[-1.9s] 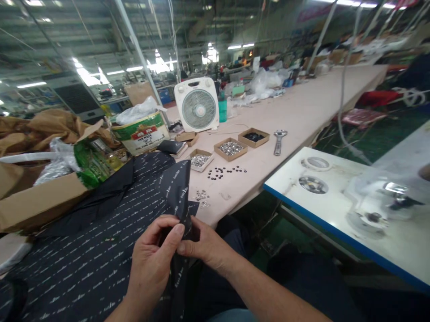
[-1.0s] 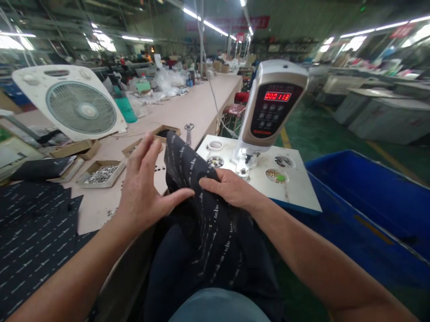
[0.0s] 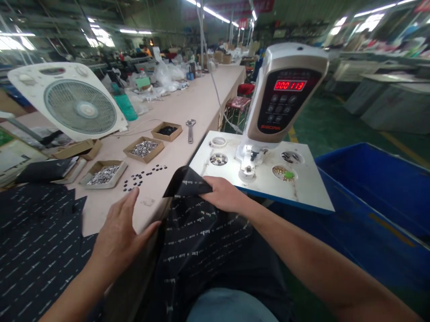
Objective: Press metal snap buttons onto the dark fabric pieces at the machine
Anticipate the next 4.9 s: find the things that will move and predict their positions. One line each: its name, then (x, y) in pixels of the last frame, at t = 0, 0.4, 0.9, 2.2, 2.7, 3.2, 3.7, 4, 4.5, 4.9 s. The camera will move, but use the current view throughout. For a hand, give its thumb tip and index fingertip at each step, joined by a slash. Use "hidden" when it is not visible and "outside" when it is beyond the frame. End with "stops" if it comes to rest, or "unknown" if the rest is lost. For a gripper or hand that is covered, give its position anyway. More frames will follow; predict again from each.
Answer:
dark printed fabric piece: (198, 228) (190, 243) (207, 232) (209, 230) (198, 233) (200, 235) (198, 245) (209, 280) (210, 294) (209, 292)
black snap button cap: hidden hidden hidden hidden (141, 180) (141, 179) (179, 212) (201, 248) (199, 265) (203, 258)
left hand: (163, 221)/(144, 189) (175, 210)/(185, 197) (184, 203)/(184, 207) (183, 239)/(183, 241) (187, 243)/(184, 236) (187, 245)/(185, 238) (182, 239)/(186, 238) (188, 258)/(193, 259) (189, 269)/(196, 264) (187, 268)/(194, 264)
right hand: (196, 194)/(196, 193) (194, 219)/(188, 202) (204, 199)/(200, 196) (154, 185)/(155, 187) (141, 180)/(141, 181) (141, 179)/(143, 181) (177, 215)/(179, 210) (201, 254)/(201, 246) (201, 269)/(198, 269) (205, 261)/(201, 249)

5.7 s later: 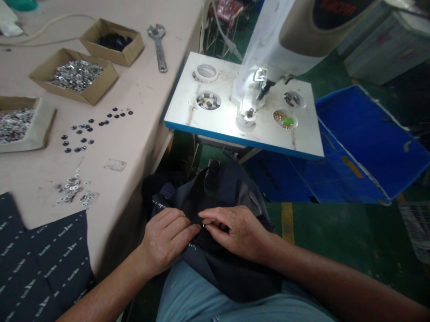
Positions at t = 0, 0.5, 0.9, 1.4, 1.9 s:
dark printed fabric piece: (222, 255) (217, 251) (212, 238) (207, 230) (207, 231)
left hand: (192, 234)/(199, 229) (193, 228)/(199, 227) (196, 227)/(196, 229) (201, 231)/(197, 236) (199, 236)/(197, 238)
right hand: (211, 226)/(198, 217) (206, 257)/(198, 220) (211, 239)/(194, 221) (207, 228)/(192, 214) (202, 234)/(186, 217)

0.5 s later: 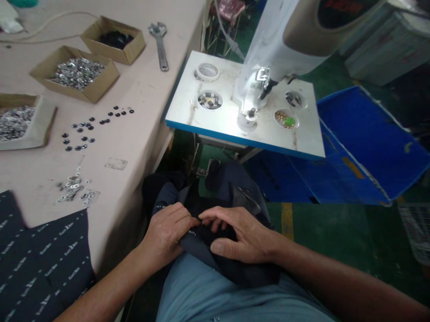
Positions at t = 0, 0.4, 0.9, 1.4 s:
dark printed fabric piece: (218, 250) (214, 237) (209, 230) (208, 231)
left hand: (194, 228)/(201, 227) (197, 227)/(197, 229) (202, 231)/(198, 236) (200, 235)/(199, 238)
right hand: (208, 257)/(200, 220) (213, 239)/(195, 221) (208, 228)/(193, 214) (204, 234)/(187, 217)

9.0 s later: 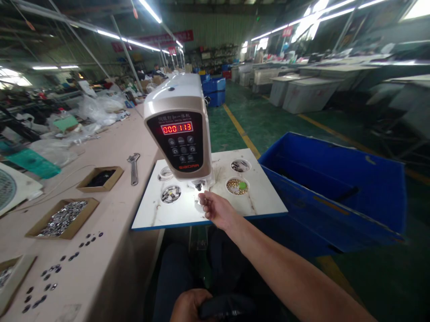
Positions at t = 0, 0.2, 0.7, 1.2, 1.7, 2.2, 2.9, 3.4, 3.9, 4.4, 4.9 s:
dark printed fabric piece: hidden (227, 294) (220, 252) (209, 225) (208, 223) (205, 224) (207, 228) (208, 226) stops
right hand: (204, 195)/(200, 198) (200, 262)/(195, 244) (207, 230)/(211, 233) (203, 197)/(204, 197) (202, 190)/(202, 193) (203, 193)/(202, 187) (207, 191)/(203, 194) (204, 194)/(202, 195) (205, 193)/(203, 194) stops

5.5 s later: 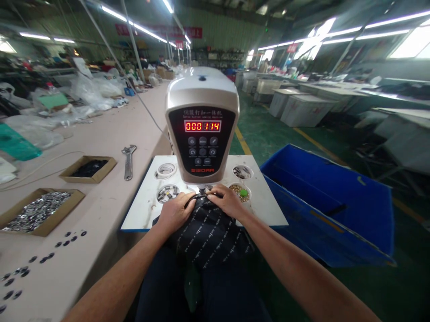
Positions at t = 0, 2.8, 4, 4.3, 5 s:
right hand: (211, 196)/(206, 195) outside outside/(116, 294) (130, 258)/(126, 256) (143, 296)/(143, 296)

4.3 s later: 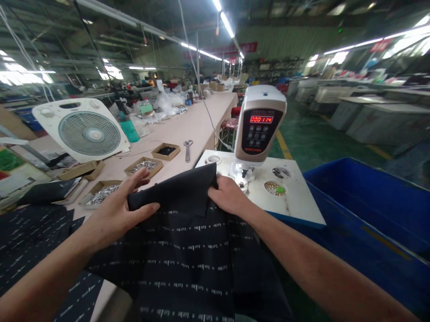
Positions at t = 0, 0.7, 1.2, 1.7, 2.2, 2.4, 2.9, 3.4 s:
dark printed fabric piece: (181, 237) (201, 264) (205, 263) (197, 242) (209, 244) (211, 241) (215, 241) (216, 240)
black snap button cap: hidden hidden hidden (148, 181) (158, 183) stops
left hand: (157, 200)/(146, 168) (191, 209)/(192, 214) (193, 229)/(193, 228) (190, 235)/(190, 239) (206, 253)/(200, 251) (206, 252)/(201, 249) (207, 254)/(206, 250) (206, 252)/(204, 250)
right hand: (208, 187)/(204, 188) (208, 214)/(207, 215) (204, 227)/(204, 223) (187, 222)/(183, 216) (163, 184)/(164, 184) (164, 184)/(164, 184) (163, 181)/(164, 183) (162, 181)/(164, 181)

